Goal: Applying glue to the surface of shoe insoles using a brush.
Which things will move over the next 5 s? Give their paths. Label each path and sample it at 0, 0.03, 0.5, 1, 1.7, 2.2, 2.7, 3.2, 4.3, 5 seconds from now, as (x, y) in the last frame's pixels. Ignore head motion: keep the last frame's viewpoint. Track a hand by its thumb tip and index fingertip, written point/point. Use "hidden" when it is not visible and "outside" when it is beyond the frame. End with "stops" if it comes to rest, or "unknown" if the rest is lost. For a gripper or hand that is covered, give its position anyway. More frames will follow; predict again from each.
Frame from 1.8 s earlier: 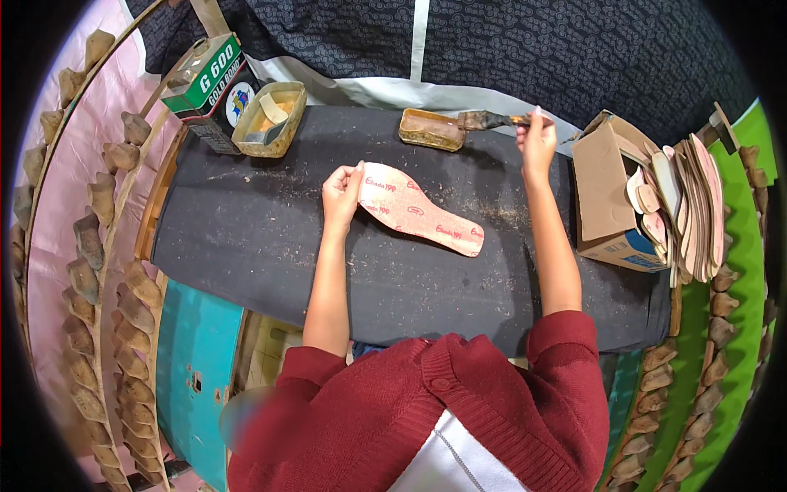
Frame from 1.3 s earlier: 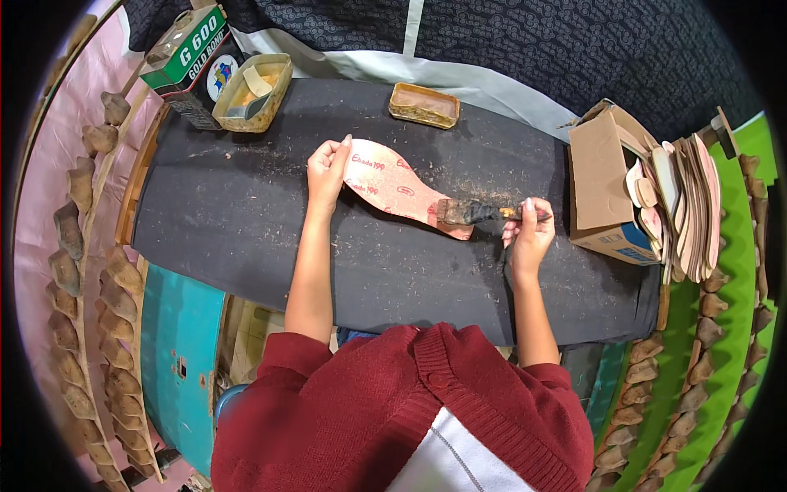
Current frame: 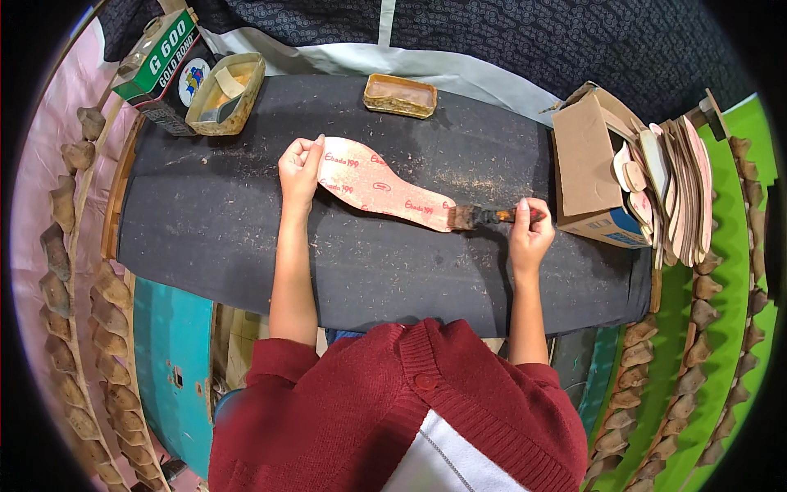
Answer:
glue brush with wooden handle: (492, 215) (496, 215) (476, 213) (484, 213) (498, 208) (490, 228) (503, 216) (494, 212) (475, 187) (505, 191)
right hand: (520, 202)/(519, 205) (523, 201)/(522, 204) (505, 201)/(501, 202) (516, 202)/(510, 203) (523, 201)/(520, 202) (510, 216)/(510, 217) (528, 209)/(526, 210) (524, 200)/(521, 200) (500, 171)/(497, 174) (532, 171)/(529, 176)

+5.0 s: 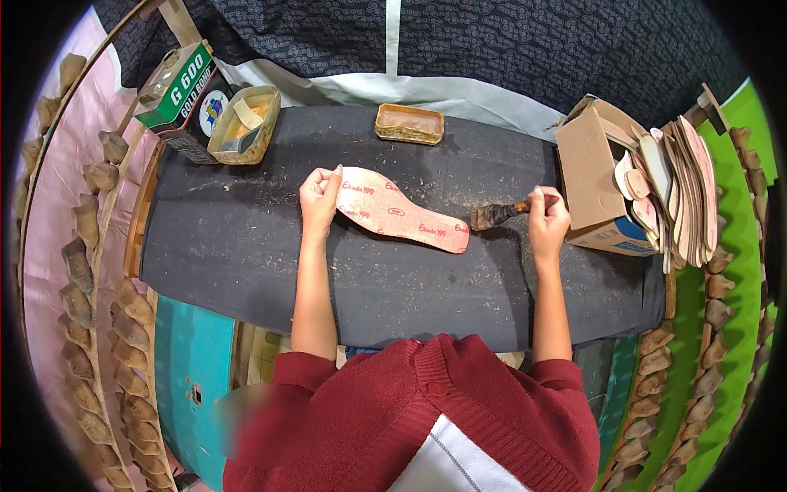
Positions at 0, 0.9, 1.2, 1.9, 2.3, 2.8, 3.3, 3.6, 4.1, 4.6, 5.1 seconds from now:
pink printed shoe insole: (396, 213) (395, 214) (389, 213) (386, 209) (387, 224) (389, 228) (392, 233) (388, 218) (261, 294) (253, 455) (296, 454)
glue brush with wooden handle: (510, 210) (463, 121) (434, 116) (442, 121) (438, 122) (437, 122) (437, 122) (437, 122) (437, 122) hidden hidden
left hand: (339, 169)/(339, 180) (337, 168)/(339, 180) (330, 167)/(333, 180) (323, 168)/(328, 176) (330, 167)/(334, 178) unknown
right hand: (536, 189)/(534, 195) (500, 120)/(489, 128) (472, 103)/(466, 111) (466, 107)/(461, 116) (477, 116)/(467, 126) (399, 155)/(391, 166) (360, 170)/(367, 176) (358, 151)/(365, 160) (219, 229)/(232, 231) (214, 430)/(221, 429) (266, 444)/(272, 441)

